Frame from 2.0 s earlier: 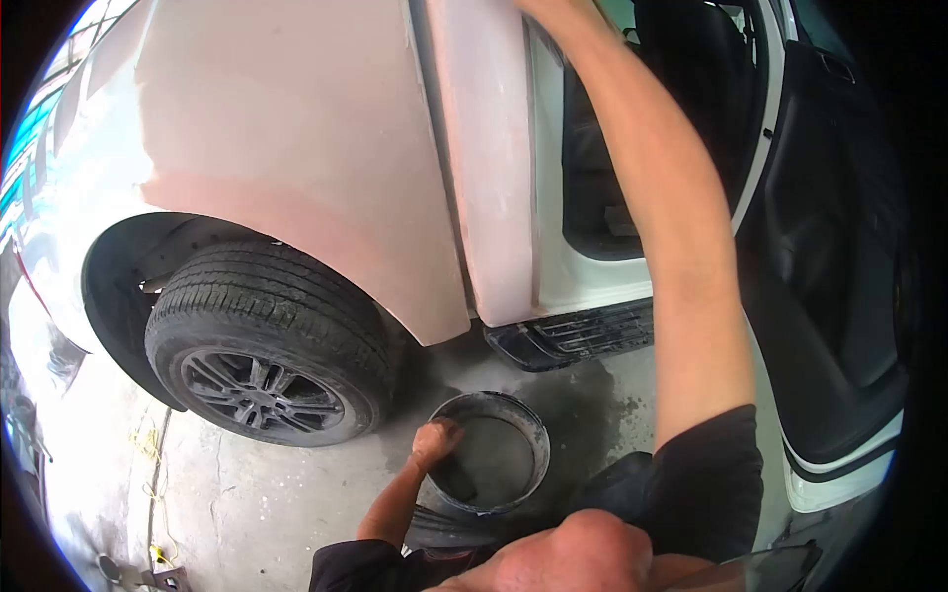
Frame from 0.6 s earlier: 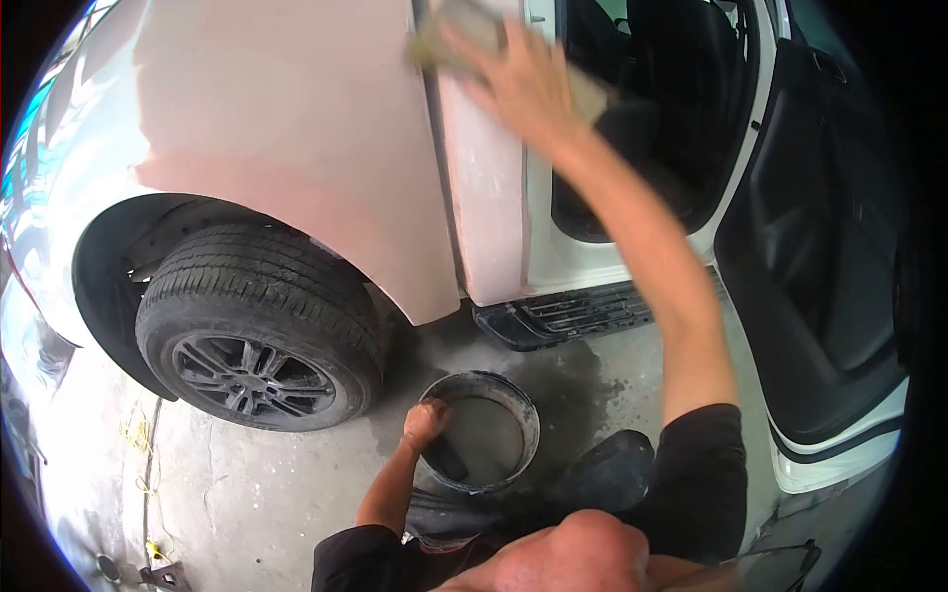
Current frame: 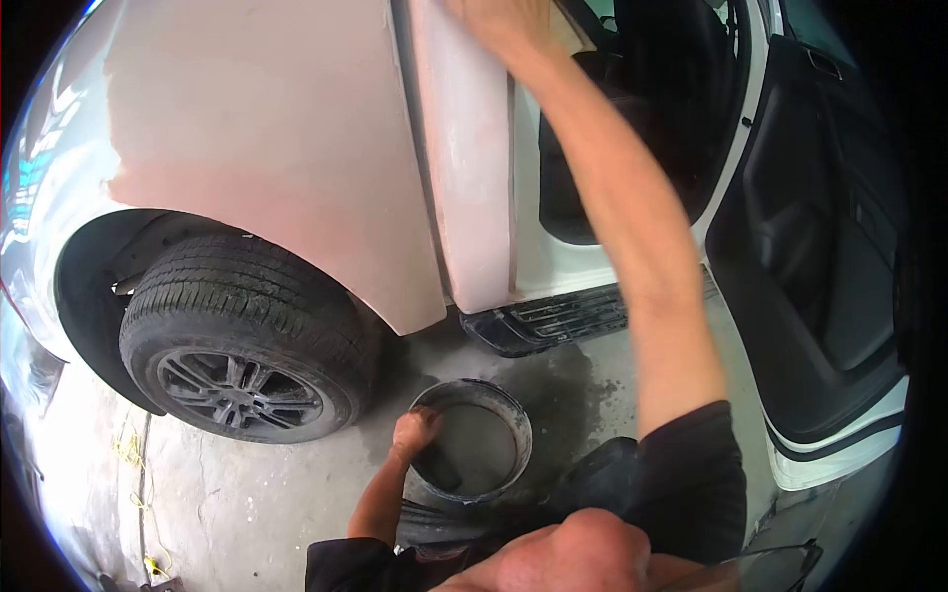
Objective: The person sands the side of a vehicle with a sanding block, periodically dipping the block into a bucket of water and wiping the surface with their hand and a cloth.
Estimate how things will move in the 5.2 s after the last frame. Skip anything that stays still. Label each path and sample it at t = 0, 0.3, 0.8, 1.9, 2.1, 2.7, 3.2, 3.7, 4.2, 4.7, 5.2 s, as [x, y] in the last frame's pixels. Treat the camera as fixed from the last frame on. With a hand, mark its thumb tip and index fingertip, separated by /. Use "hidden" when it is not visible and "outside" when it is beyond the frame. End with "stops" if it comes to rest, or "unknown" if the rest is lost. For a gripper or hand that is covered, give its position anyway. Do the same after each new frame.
sanding block wrapped in tan sandpaper: [530, 12] [513, 123] [509, 102] outside [516, 52] [522, 83] [500, 104] [489, 72] [523, 226] [639, 349] [619, 340]
left hand: [442, 417]/[435, 414] [438, 418]/[432, 415] [439, 419]/[433, 415] [442, 419]/[434, 414] [441, 421]/[433, 417] [441, 421]/[434, 417] [438, 421]/[431, 418] [437, 419]/[428, 415] [435, 427]/[428, 420] [460, 448]/[455, 446] [476, 345]/[459, 353]
right hand: [435, 2]/outside [479, 142]/[469, 92] [473, 118]/[458, 69] outside [470, 58]/[477, 4] [473, 81]/[477, 26] [452, 115]/[438, 59] [451, 91]/[430, 37] [502, 242]/[475, 221] [629, 339]/[653, 317] [605, 333]/[624, 308]

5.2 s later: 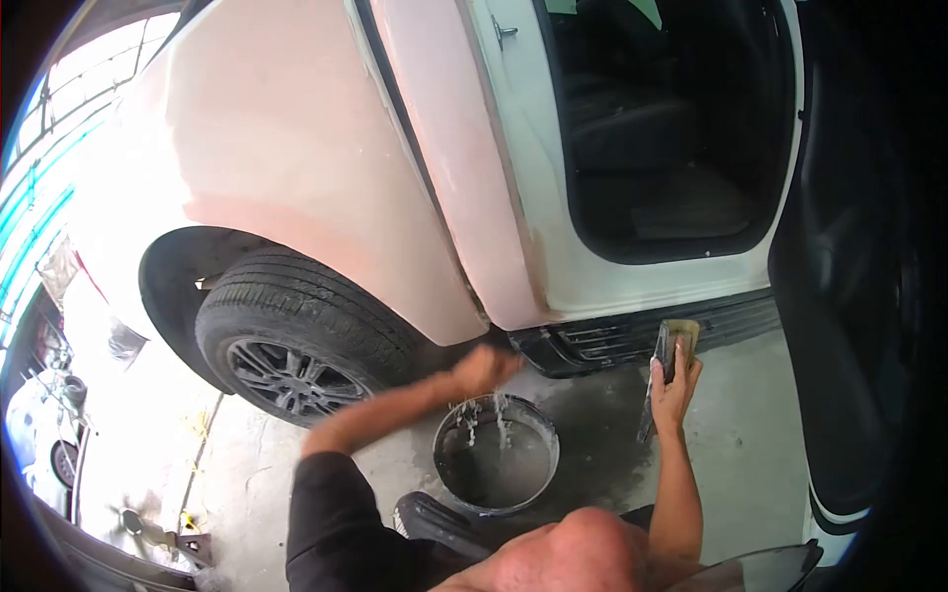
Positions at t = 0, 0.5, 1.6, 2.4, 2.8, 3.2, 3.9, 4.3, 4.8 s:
sanding block wrapped in tan sandpaper: [671, 373] [658, 361] [652, 359] [645, 358] [640, 356] [586, 410] [558, 473] [558, 437] [528, 186]
left hand: [519, 364]/[504, 370] [480, 22]/outside [583, 297]/[566, 224] [561, 11]/outside unknown
right hand: [657, 363]/[680, 337] [644, 353]/[669, 326] [632, 358]/[656, 322] [625, 355]/[648, 320] [620, 355]/[641, 321] [557, 431]/[554, 402] [519, 491]/[523, 482] [525, 457]/[509, 441] [513, 215]/[487, 185]

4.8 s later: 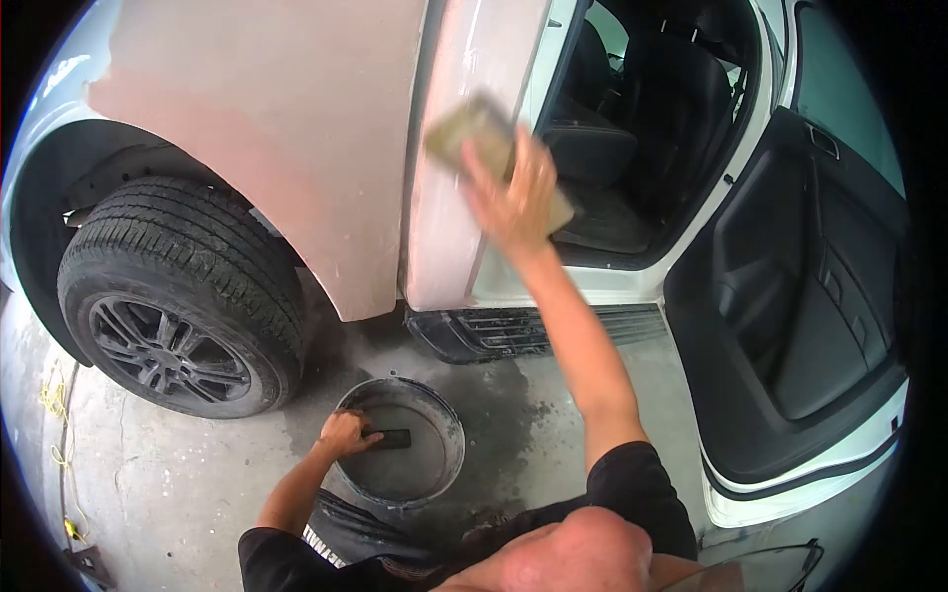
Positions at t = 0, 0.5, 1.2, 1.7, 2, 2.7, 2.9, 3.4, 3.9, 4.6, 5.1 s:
sanding block wrapped in tan sandpaper: [496, 169] [499, 157] [599, 84] [598, 73] [496, 136] [525, 67] [485, 139] [525, 50] [595, 23] [520, 83] [563, 32]
right hand: [464, 193]/[463, 157] [468, 177]/[464, 136] [511, 19]/outside [514, 10]/outside [462, 149]/[449, 110] [466, 51]/[483, 5] [445, 144]/[440, 101] [473, 42]/outside outside [477, 65]/[499, 14] [511, 6]/outside

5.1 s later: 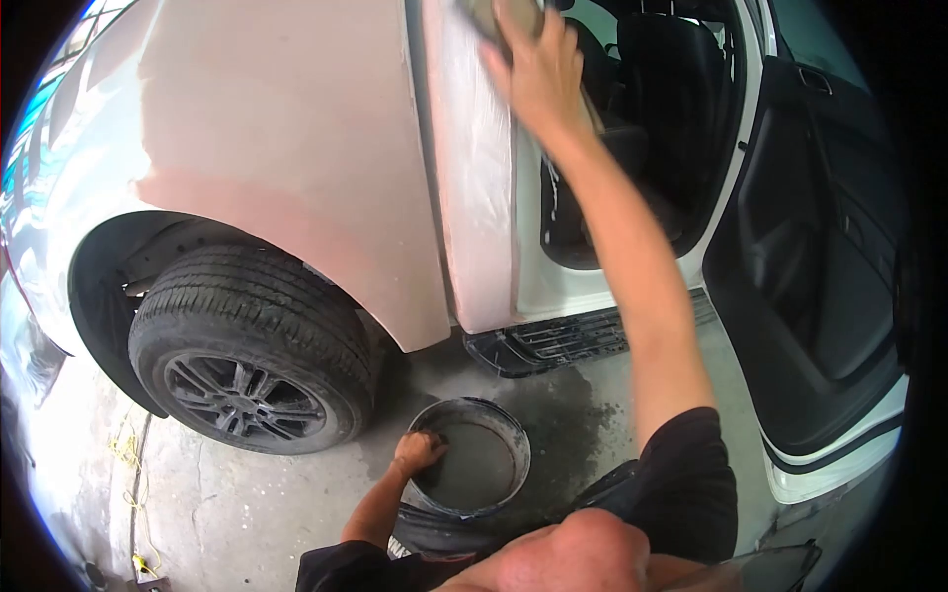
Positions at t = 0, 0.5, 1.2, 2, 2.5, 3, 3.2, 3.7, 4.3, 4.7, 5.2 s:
sanding block wrapped in tan sandpaper: [533, 62] [557, 42] [517, 47] [493, 203] [503, 222] [509, 192] [552, 58] [552, 49] [516, 74] [518, 88] [543, 26]
right hand: [483, 51]/[493, 5] outside [456, 33]/outside [464, 204]/[446, 179] [476, 220]/[449, 206] [480, 190]/[461, 159] [469, 7]/outside [477, 0]/outside [469, 74]/[464, 30] [475, 87]/[475, 41] [486, 5]/outside

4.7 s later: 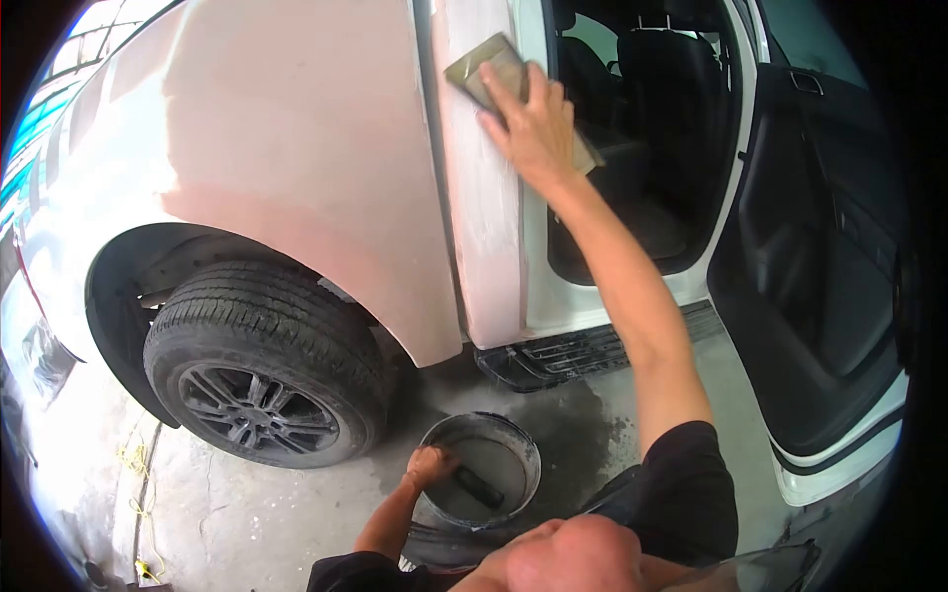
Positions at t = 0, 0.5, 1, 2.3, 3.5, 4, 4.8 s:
sanding block wrapped in tan sandpaper: [521, 112] [543, 53] [547, 59] [546, 122] [518, 167] [520, 115] [521, 144]
right hand: [482, 113]/[482, 70] [490, 34]/outside [468, 12]/outside [461, 102]/[449, 58] [485, 173]/[475, 134] [484, 112]/[477, 75] [487, 139]/[484, 98]

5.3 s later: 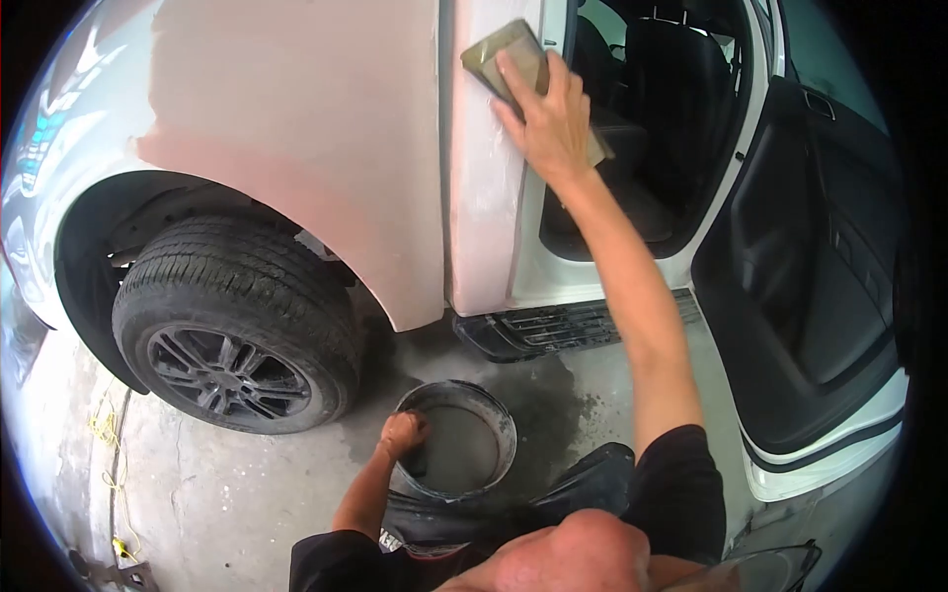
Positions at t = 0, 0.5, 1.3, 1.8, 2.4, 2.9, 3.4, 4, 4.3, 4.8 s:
sanding block wrapped in tan sandpaper: [535, 98] [524, 96] [510, 121] [508, 180] [528, 174] [528, 122] [534, 77] [587, 43] [543, 125] [532, 238]
right hand: [495, 86]/[497, 40] [484, 103]/[474, 56] [477, 126]/[465, 88] [478, 183]/[459, 157] [497, 179]/[486, 144] [489, 130]/[488, 84] [488, 80]/[486, 35] outside [503, 121]/[499, 78] [511, 241]/[489, 224]

